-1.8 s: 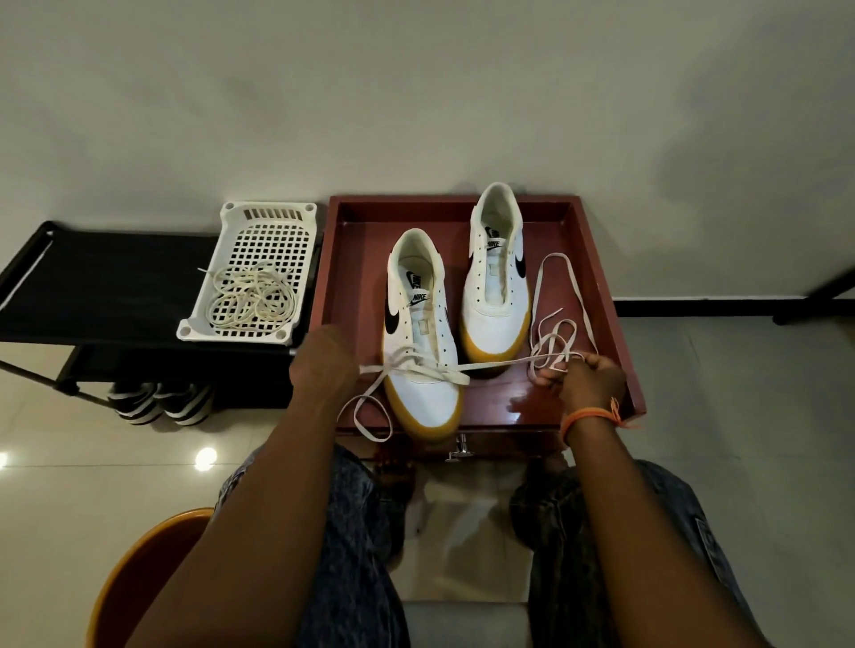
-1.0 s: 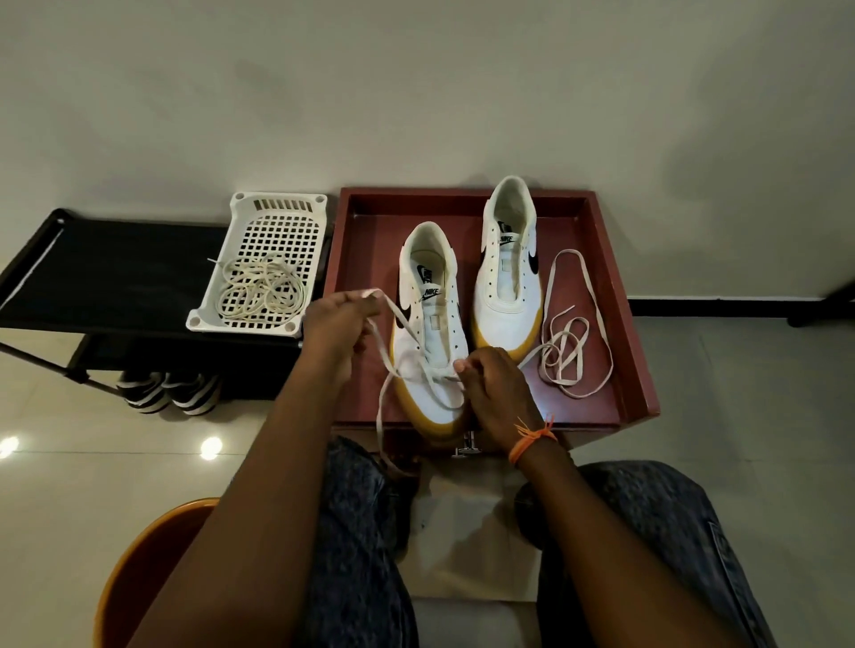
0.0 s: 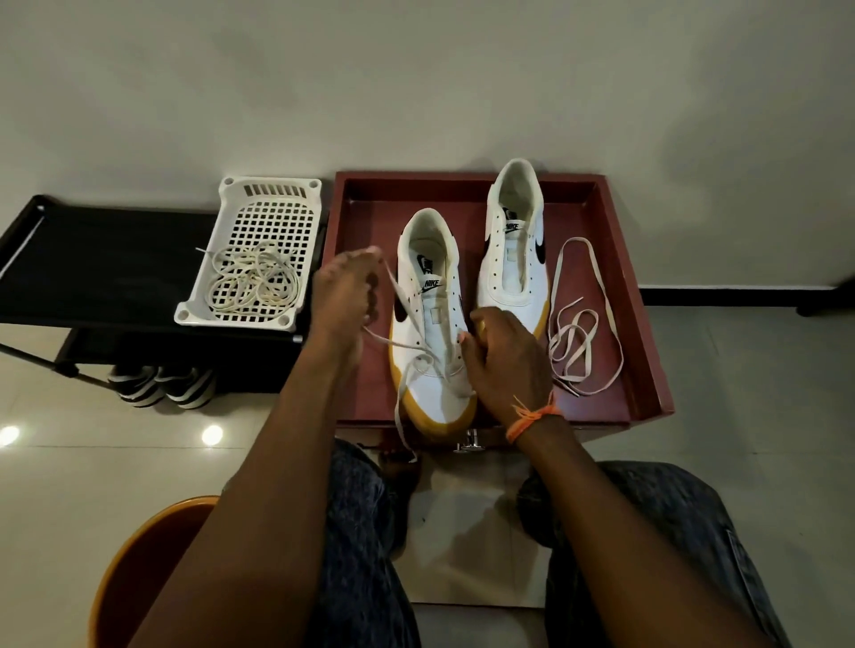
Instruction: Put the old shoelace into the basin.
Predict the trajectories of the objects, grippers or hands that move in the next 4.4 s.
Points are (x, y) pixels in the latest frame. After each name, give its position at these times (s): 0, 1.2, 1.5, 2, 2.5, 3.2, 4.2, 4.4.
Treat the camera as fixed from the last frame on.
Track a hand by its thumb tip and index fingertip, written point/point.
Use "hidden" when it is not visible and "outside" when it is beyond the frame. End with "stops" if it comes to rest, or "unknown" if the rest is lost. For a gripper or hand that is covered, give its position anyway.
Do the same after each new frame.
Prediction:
flat white shoelace: (417, 350) (421, 361) (423, 359) (418, 362) (449, 344) (464, 333) (412, 367) (443, 344)
left hand: (378, 253)/(383, 264) (436, 296)/(409, 309) (430, 298)/(409, 309) stops
right hand: (465, 329)/(475, 314) (455, 350)/(451, 330) (449, 345)/(454, 340) (448, 347)/(441, 333) (520, 312)/(521, 292) (512, 310)/(506, 311) (441, 358)/(441, 355) (466, 327)/(471, 328)

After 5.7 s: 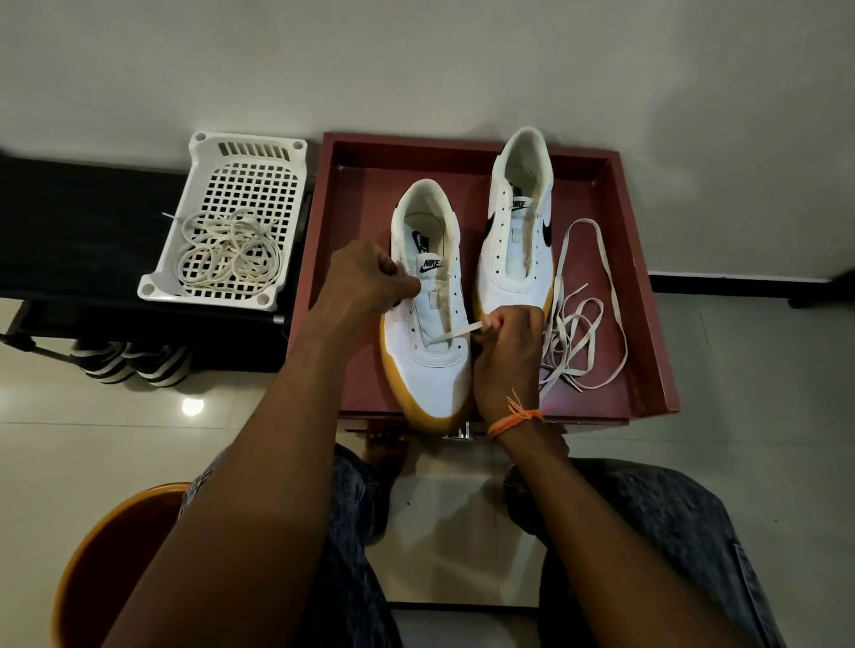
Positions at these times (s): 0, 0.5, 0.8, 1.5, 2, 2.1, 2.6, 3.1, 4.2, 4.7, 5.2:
flat white shoelace: (468, 330) (524, 372) (523, 373) (551, 294) (543, 176) (534, 173) (513, 256) (475, 148) (523, 205) (475, 201) (287, 248)
flat white shoelace: (581, 323) (581, 323) (606, 299) (723, 294) outside (788, 90) (644, 264) (555, 69) (578, 186) (486, 195) (253, 253)
left hand: (416, 287)/(399, 288) (444, 254)/(417, 227) (523, 312)/(527, 280) (586, 317)/(589, 286) (665, 57)/(703, 63) (608, 41)/(656, 34) (627, 48)/(602, 159) (554, 32)/(581, 78) (618, 97)/(665, 193) (554, 135)/(514, 181) (149, 330)/(127, 238)
right hand: (496, 336)/(490, 345) (577, 338)/(592, 319) (532, 374)/(560, 312) (567, 309)/(560, 286) (474, 335)/(463, 324) (497, 312)/(472, 325) (621, 228)/(617, 232) (671, 133)/(635, 120) outside/(590, 8) unknown

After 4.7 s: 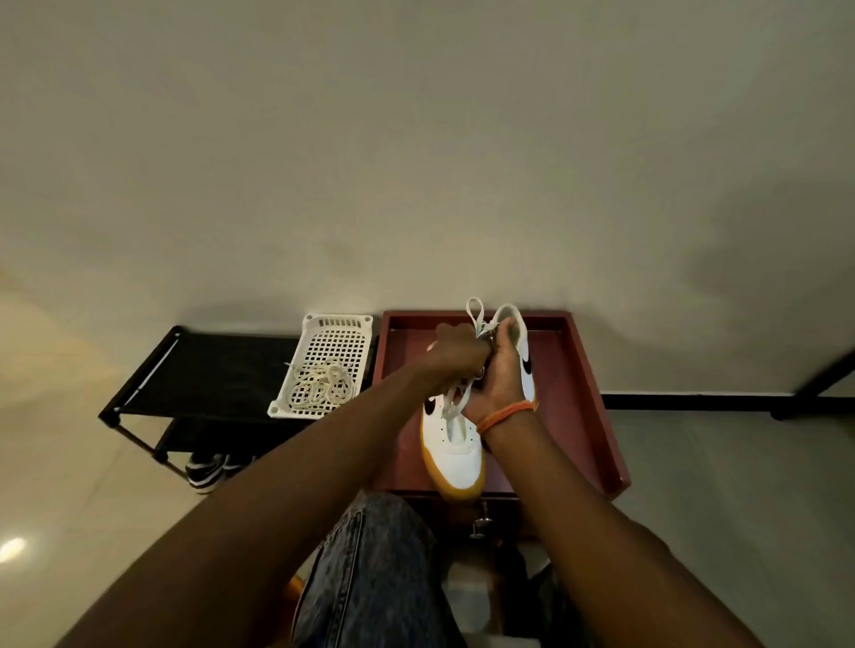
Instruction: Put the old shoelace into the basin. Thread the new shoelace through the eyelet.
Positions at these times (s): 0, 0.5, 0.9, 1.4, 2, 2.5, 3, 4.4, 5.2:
flat white shoelace: (474, 350) (363, 382) (273, 570) outside outside outside outside hidden hidden
flat white shoelace: (474, 350) (363, 382) (273, 570) outside outside outside outside hidden hidden
off-white shoelace: (322, 385) (322, 385) (322, 385) (322, 385) (322, 385) (327, 383) (324, 339) (480, 361) (473, 383)
white Nike sneaker: (452, 434) (452, 434) (452, 434) (452, 434) (452, 434) (452, 434) (452, 434) (452, 434) (445, 391)
white Nike sneaker: (522, 367) (522, 367) (522, 367) (522, 367) (522, 367) (522, 367) (522, 367) (522, 367) (506, 375)
left hand: (495, 329)/(487, 344) (329, 414)/(322, 377) (238, 572)/(244, 540) (204, 645)/(184, 647) (246, 504)/(250, 501) (329, 382)/(314, 384) (320, 328)/(323, 331) (506, 383)/(511, 387) (468, 401)/(436, 352)

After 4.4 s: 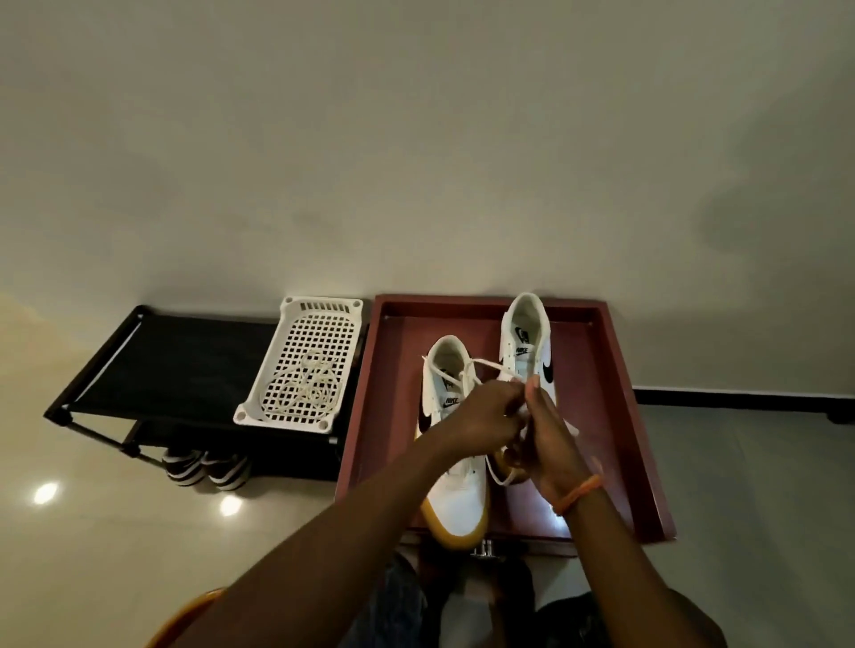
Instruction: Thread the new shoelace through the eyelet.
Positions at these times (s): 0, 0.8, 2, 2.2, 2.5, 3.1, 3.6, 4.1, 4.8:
off-white shoelace: (492, 374) (483, 391) (600, 381) (600, 384) (606, 404) (554, 370) (522, 408) (496, 383) (503, 328)
white Nike sneaker: (452, 434) (440, 423) (422, 412) stops
white Nike sneaker: (528, 367) (523, 381) (523, 416) stops
left hand: (524, 411)/(531, 415) (474, 420)/(436, 358) (547, 375)/(543, 400) (505, 355)/(502, 375) (556, 344)/(543, 380) (446, 355)/(445, 375) (509, 403)/(505, 417) (403, 338)/(411, 344) (381, 255)/(393, 265)
right hand: (528, 378)/(498, 385) (489, 426)/(553, 398) (647, 365)/(637, 375) (664, 380)/(660, 384) (557, 354)/(535, 343) (660, 393)/(651, 394) (528, 419)/(518, 400) (602, 440)/(595, 444) (630, 398)/(622, 404)

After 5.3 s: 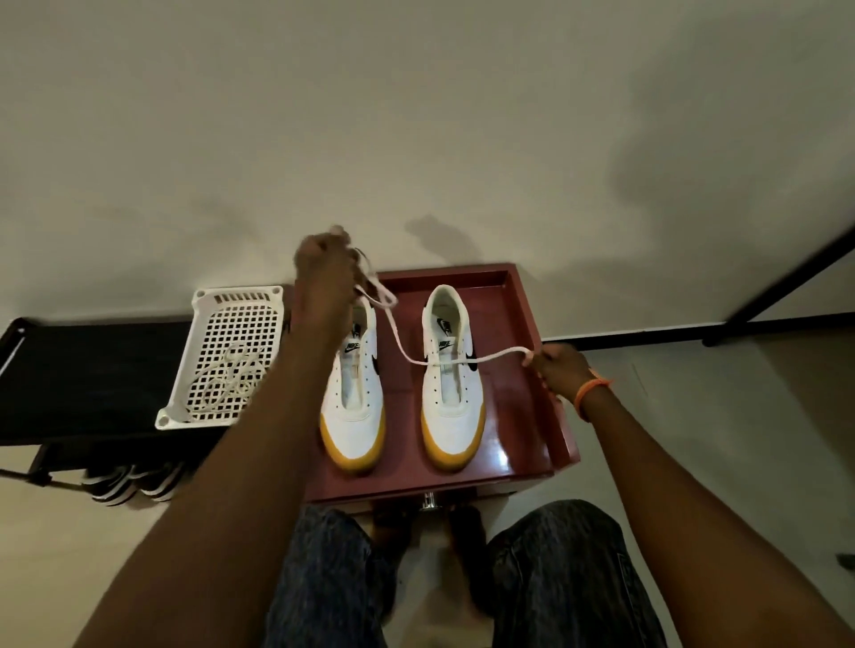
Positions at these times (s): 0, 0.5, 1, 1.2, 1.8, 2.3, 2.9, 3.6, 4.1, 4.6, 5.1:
off-white shoelace: (395, 327) (445, 317) (433, 271) (470, 286) (518, 379) (508, 372) (491, 366) (485, 357) (491, 350) (497, 369) (493, 366)
left hand: (335, 234)/(350, 242) (386, 273)/(394, 288) (386, 194)/(401, 216) (440, 221)/(448, 246) (528, 337)/(522, 351) (458, 406)/(470, 407) (427, 400)/(429, 380) (420, 387)/(414, 378) (428, 402)/(426, 399) (429, 406)/(432, 400) (439, 403)/(433, 403)
right hand: (528, 356)/(530, 372) (492, 342)/(491, 351) (474, 350)/(458, 368) (498, 312)/(484, 327) (541, 364)/(535, 349) (461, 392)/(455, 374) (437, 394)/(445, 403) (456, 389)/(452, 382) (451, 403)/(449, 397) (444, 401)/(441, 396) (443, 400)/(441, 400)

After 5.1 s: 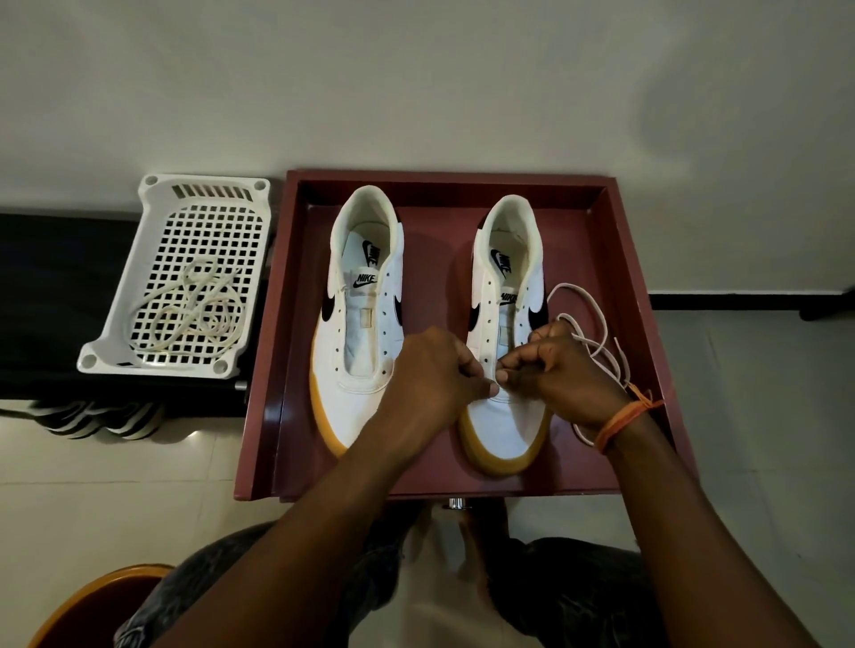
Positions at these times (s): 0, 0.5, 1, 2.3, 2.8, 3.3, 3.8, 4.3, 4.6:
off-white shoelace: (588, 334) (458, 363) (448, 357) (424, 356) (434, 351) (461, 331) (433, 306) (447, 322) (458, 309)
left hand: (494, 382)/(485, 379) (431, 350)/(429, 361) (440, 311)/(413, 335) (437, 268)/(412, 292) (437, 311)/(423, 342) (482, 353)/(468, 375) (394, 253)/(397, 270) (498, 358)/(466, 385) (473, 326)/(474, 347)

